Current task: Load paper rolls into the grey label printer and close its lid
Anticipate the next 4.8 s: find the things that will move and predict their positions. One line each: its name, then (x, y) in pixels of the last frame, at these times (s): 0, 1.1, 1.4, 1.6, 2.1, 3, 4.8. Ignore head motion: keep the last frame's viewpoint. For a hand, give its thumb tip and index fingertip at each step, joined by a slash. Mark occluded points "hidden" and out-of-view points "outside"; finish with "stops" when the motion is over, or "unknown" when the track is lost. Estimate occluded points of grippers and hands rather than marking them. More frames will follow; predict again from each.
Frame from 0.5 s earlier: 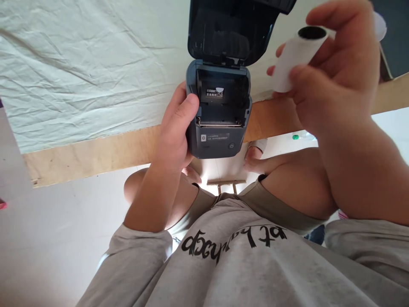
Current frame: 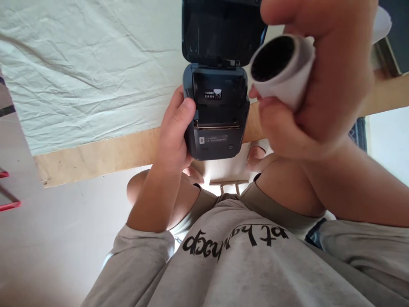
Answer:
grey label printer: (216, 108) (215, 110) (221, 111) (224, 112) (221, 115) (218, 110) (217, 106)
paper roll with wide black core: hidden (217, 115) (225, 118) (229, 139) (221, 146) (217, 140) hidden
left hand: (189, 92)/(208, 89) (215, 137)/(194, 66) (217, 144)/(200, 65) (218, 145)/(199, 69) (210, 115)/(212, 94) (173, 92)/(203, 106) (190, 95)/(203, 71)

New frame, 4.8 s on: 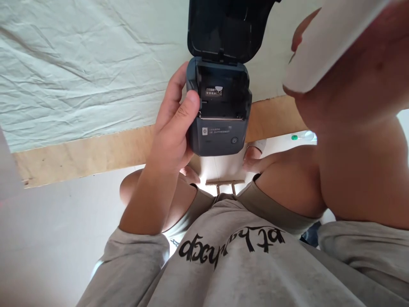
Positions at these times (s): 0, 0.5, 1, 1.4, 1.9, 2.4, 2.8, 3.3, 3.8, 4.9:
grey label printer: (219, 103) (218, 106) (220, 104) (222, 103) (221, 103) (220, 106) (220, 109) (215, 108) (227, 108) (217, 105)
paper roll with narrow core: (344, 31) (344, 31) (344, 31) (345, 40) (313, 55) (249, 86) (221, 96) (216, 110) (236, 117) (220, 147)
left hand: (191, 90)/(205, 65) (192, 92)/(204, 65) (195, 89)/(207, 63) (196, 88)/(209, 63) (197, 88)/(208, 63) (198, 92)/(205, 63) (201, 102)/(206, 72) (217, 142)/(198, 59) (226, 160)/(217, 64) (208, 115)/(195, 78)
right hand: outside/(302, 24) (260, 89)/(269, 41) (316, 62)/(349, 9) (334, 65)/(332, 27) unknown

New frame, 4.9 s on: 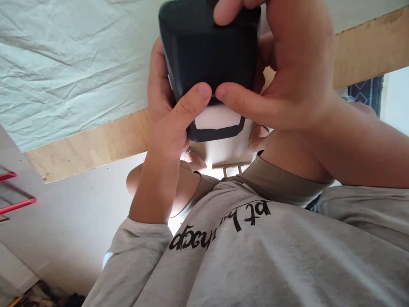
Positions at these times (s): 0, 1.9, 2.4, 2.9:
grey label printer: (211, 67) (217, 109) (224, 96) (212, 70)
right hand: (228, 88)/(226, 28) (245, 97)/(228, 75) (236, 88)/(234, 11) (238, 103)/(228, 35)

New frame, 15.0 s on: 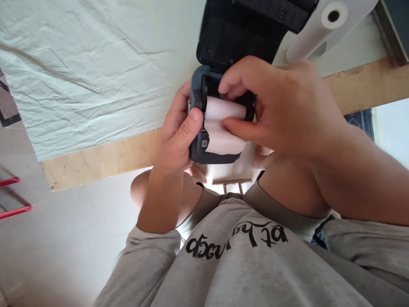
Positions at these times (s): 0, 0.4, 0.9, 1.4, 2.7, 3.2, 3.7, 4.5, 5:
grey label printer: (222, 111) (210, 104) (213, 105) (213, 105) (214, 104) (213, 106) stops
paper roll with wide black core: (225, 113) (287, 44) (260, 66) (258, 69) stops
paper roll with narrow core: (318, 32) (318, 32) (318, 32) (318, 32) (293, 44) (261, 59) hidden hidden (210, 109)
left hand: (192, 107)/(204, 83) (181, 99)/(190, 71) (189, 102)/(192, 70) (189, 100)/(193, 72) (188, 100)/(194, 71) (191, 102)/(194, 72) (189, 102)/(193, 74) (190, 109)/(196, 72) (214, 126)/(198, 76)
right hand: (230, 125)/(226, 97) (282, 47)/(270, 47) (248, 91)/(256, 58) unknown

